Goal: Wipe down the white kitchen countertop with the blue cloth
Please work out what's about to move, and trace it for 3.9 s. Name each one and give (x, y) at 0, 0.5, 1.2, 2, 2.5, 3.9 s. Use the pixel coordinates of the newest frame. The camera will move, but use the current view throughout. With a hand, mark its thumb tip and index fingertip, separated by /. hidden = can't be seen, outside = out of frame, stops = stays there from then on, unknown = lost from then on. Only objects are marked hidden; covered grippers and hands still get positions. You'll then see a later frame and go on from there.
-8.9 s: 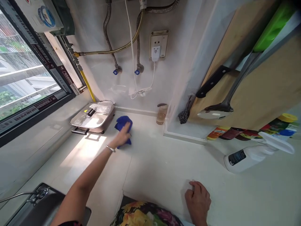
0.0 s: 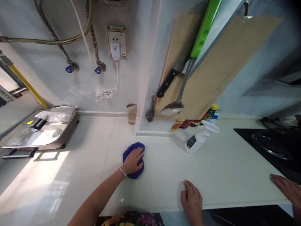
blue cloth: (134, 159) (150, 146) (172, 144) (162, 169) (124, 181) (164, 192)
left hand: (141, 164)/(144, 153) (157, 151)/(161, 143) (181, 146)/(181, 139) (172, 177)/(175, 167) (132, 187)/(138, 174) (177, 205)/(177, 189)
right hand: (184, 190)/(184, 182) (189, 188)/(187, 181) (189, 187)/(187, 180) (193, 190)/(190, 183) (193, 193)/(190, 186) (193, 193)/(190, 186)

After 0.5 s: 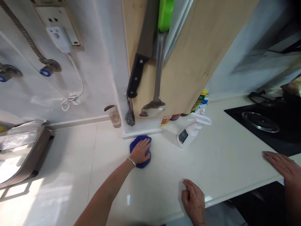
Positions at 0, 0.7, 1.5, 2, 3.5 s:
blue cloth: (141, 150) (165, 142) (157, 175) (114, 202) (161, 203)
left hand: (149, 155)/(152, 145) (174, 143)/(173, 135) (168, 182)/(170, 170) (124, 206)/(129, 189) (176, 216)/(174, 196)
right hand: (187, 191)/(184, 183) (188, 190)/(184, 182) (191, 192)/(187, 185) (192, 195)/(188, 188) (192, 196)/(188, 189)

